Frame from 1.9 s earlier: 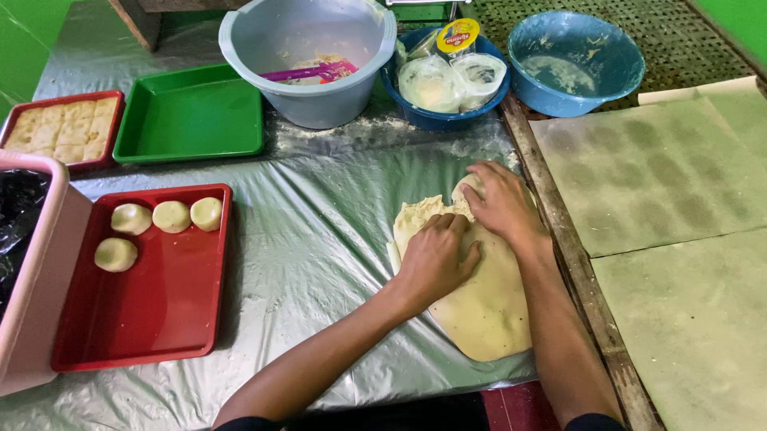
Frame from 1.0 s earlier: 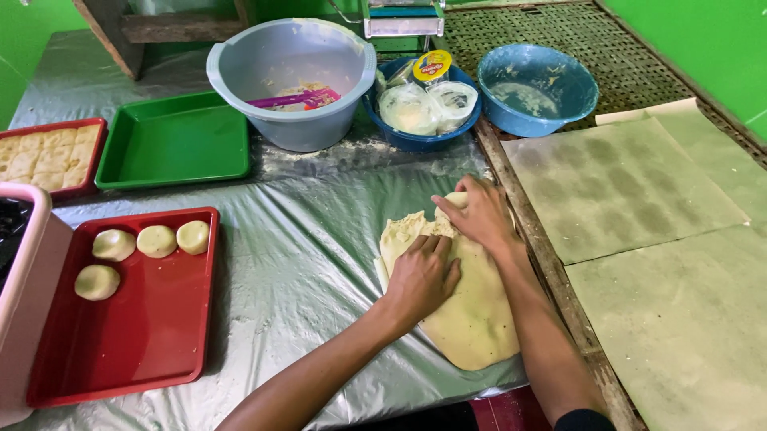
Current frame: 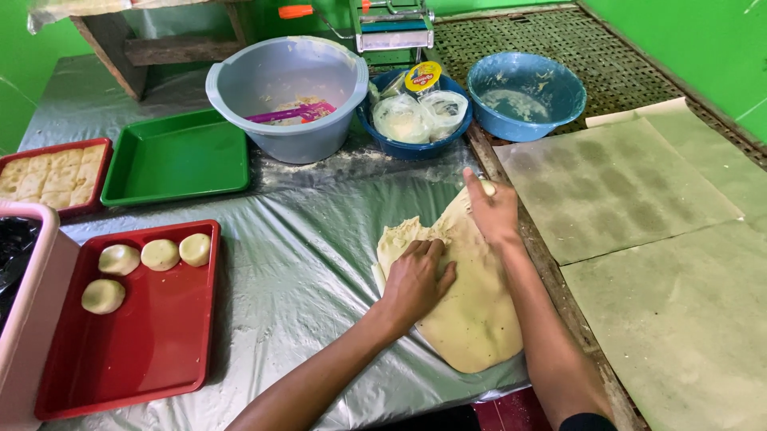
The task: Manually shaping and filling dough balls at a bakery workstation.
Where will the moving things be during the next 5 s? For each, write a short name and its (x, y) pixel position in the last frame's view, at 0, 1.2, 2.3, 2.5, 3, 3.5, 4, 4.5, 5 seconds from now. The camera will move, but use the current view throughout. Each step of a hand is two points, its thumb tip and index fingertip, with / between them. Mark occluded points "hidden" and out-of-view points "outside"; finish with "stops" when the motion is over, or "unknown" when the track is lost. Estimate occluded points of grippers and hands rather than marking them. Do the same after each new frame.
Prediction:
large pale dough slab: (461, 291) (468, 287) (464, 286) (457, 292) (457, 292) (457, 292) (446, 288) (439, 290) (439, 290)
small dough ball: (484, 189) (505, 189) (493, 193) (459, 200) (419, 223) (366, 258) hidden hidden hidden
left hand: (452, 263)/(440, 255) (478, 228)/(469, 222) (462, 224)/(463, 194) (415, 206)/(443, 181) (423, 194)/(439, 176) (381, 230)/(391, 229) (354, 216)/(360, 264) (315, 221)/(397, 225) (318, 237)/(365, 236)
right hand: (470, 174)/(478, 211) (511, 159)/(509, 179) (524, 175)/(500, 178) (490, 190)/(469, 184) (418, 235)/(412, 217) (399, 253)/(402, 212) (389, 246)/(389, 233) (367, 249)/(363, 240) (352, 235)/(358, 262)

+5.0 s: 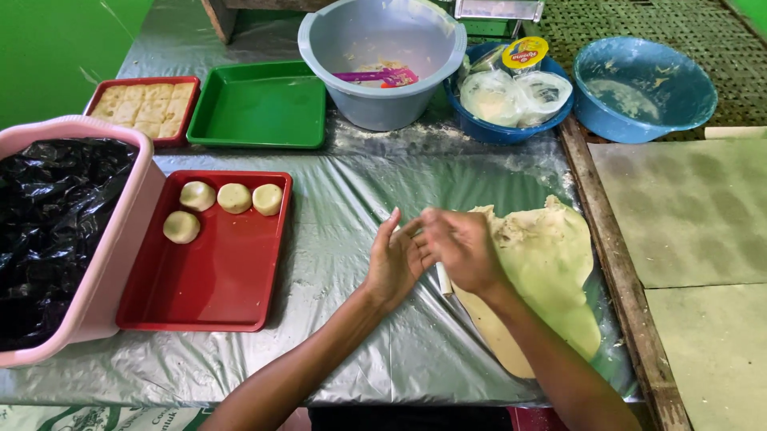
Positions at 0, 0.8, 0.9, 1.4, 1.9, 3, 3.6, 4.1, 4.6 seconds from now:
large pale dough slab: (531, 279) (531, 279) (531, 279) (504, 278) (510, 281) (529, 283) (528, 281) (530, 276) (517, 275)
small dough ball: hidden (395, 246) (396, 247) (392, 247) (413, 257) hidden (511, 218) (501, 210) (495, 210)
left hand: (391, 209)/(436, 215) (411, 215)/(420, 214) (411, 221)/(419, 222) (425, 238)/(410, 263) (441, 258)/(439, 252) (538, 229)/(533, 213) (527, 236)/(536, 220) (516, 225)/(518, 192) (546, 240)/(557, 224)
right hand: (430, 212)/(430, 240) (406, 246)/(404, 215) (426, 228)/(420, 204) (459, 223)/(458, 207) (461, 222)/(470, 216) (573, 256)/(594, 263) (566, 244)/(597, 249) (565, 259)/(584, 225) (535, 280)/(530, 253)

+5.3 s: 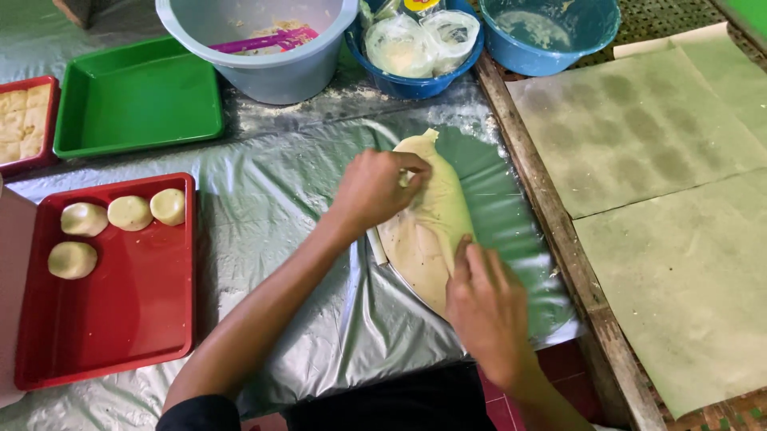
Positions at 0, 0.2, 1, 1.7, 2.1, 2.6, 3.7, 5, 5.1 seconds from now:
large pale dough slab: (429, 224) (430, 238) (438, 233) (435, 231) (429, 234) (440, 201) (428, 200) (449, 214) (453, 212)
small dough ball: (404, 180) hidden hidden (386, 266) (383, 280) (396, 253) (373, 248) hidden hidden
left hand: (417, 179)/(427, 170) (457, 184)/(494, 180) (398, 217)/(379, 194) (404, 260)/(400, 233) (404, 269)/(398, 242) (419, 243)/(418, 199) (393, 241)/(406, 230) (399, 234)/(408, 221) (401, 234)/(409, 220)
right hand: (463, 265)/(466, 240) (442, 281)/(458, 246) (446, 207)/(449, 202) (438, 207)/(451, 201) (407, 221)/(422, 197) (446, 166)/(459, 144) (386, 192)/(415, 128) (386, 153)/(392, 133) (389, 152)/(396, 131)

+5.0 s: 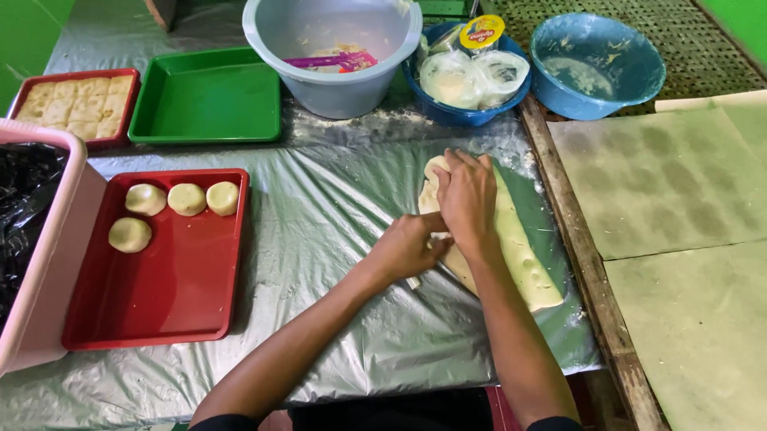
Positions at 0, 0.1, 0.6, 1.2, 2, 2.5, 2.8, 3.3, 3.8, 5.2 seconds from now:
small dough ball: hidden hidden (397, 205) (395, 203) (395, 226) (393, 218) (392, 214) (392, 222) (393, 231) (375, 226)
left hand: (444, 247)/(453, 235) (446, 247)/(454, 235) (411, 203)/(427, 188) (410, 196)/(421, 185) (400, 185)/(416, 199) (390, 174)/(404, 218) (379, 176)/(404, 194) (347, 194)/(402, 195) (364, 205)/(408, 200) (393, 204)/(396, 210)
right hand: (438, 170)/(446, 152) (442, 169)/(451, 151) (442, 182)/(441, 174) (454, 170)/(452, 164) (394, 205)/(398, 203) (399, 206)/(398, 190) (376, 214)/(377, 196) (375, 210)/(380, 229) (368, 215)/(386, 251) (366, 233)/(357, 205)

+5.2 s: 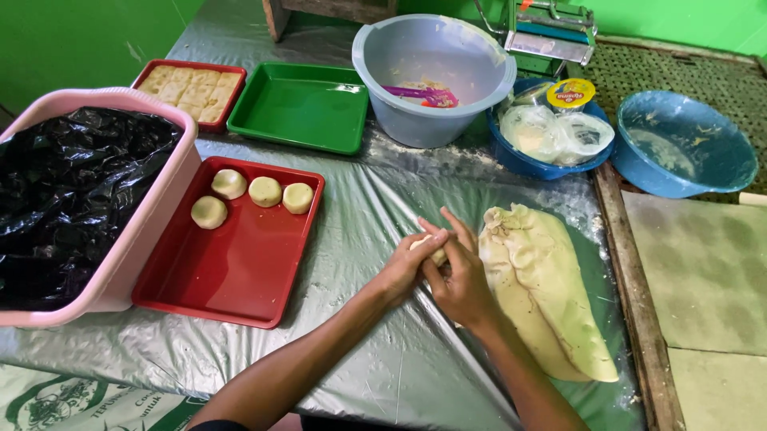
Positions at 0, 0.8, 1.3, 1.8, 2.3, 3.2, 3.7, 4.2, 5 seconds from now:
small dough ball: (431, 249) (429, 249) (429, 250) (429, 250) (412, 238) (424, 248) (432, 254) (416, 250) hidden
left hand: (454, 233)/(450, 238) (409, 203)/(442, 242) (419, 220)/(462, 230) (459, 238)/(464, 243) (433, 217)/(422, 261) (423, 228)/(462, 234) (460, 248)/(464, 253) (446, 232)/(433, 271) (426, 229)/(454, 223)
right hand: (424, 254)/(422, 226) (430, 255)/(432, 228) (458, 237)/(451, 278) (426, 252)/(444, 208) (438, 254)/(437, 220) (452, 251)/(445, 290) (451, 244)/(461, 204) (444, 255)/(444, 220) (480, 243)/(459, 281)

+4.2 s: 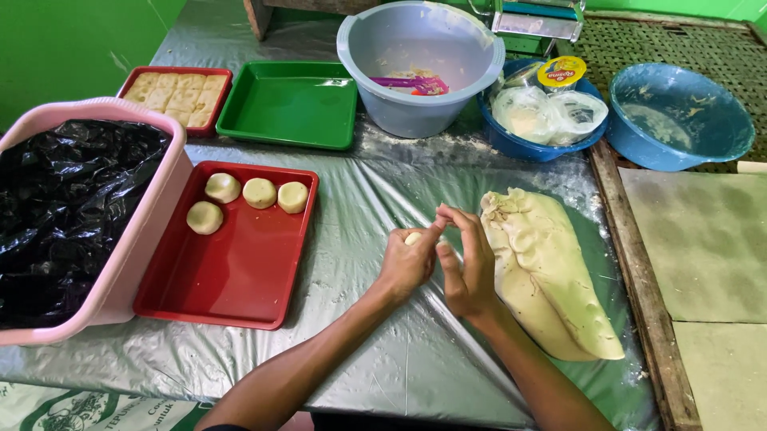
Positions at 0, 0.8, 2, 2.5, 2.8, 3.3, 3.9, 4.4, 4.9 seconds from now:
small dough ball: (413, 241) hidden (428, 251) (439, 252) (458, 255) (426, 258) (415, 242) (422, 238) (437, 235)
left hand: (443, 221)/(432, 262) (423, 219)/(451, 211) (439, 229)/(447, 246) (432, 230)/(452, 238) (420, 211)/(481, 242) (421, 216)/(453, 214) (438, 219)/(434, 255) (427, 217)/(434, 231) (463, 247)/(442, 241)
right hand: (442, 244)/(439, 209) (478, 230)/(459, 269) (442, 247)/(439, 209) (424, 250)/(423, 218) (460, 235)/(446, 245) (419, 262)/(416, 238) (452, 241)/(440, 208) (417, 267)/(425, 207) (441, 238)/(443, 230)

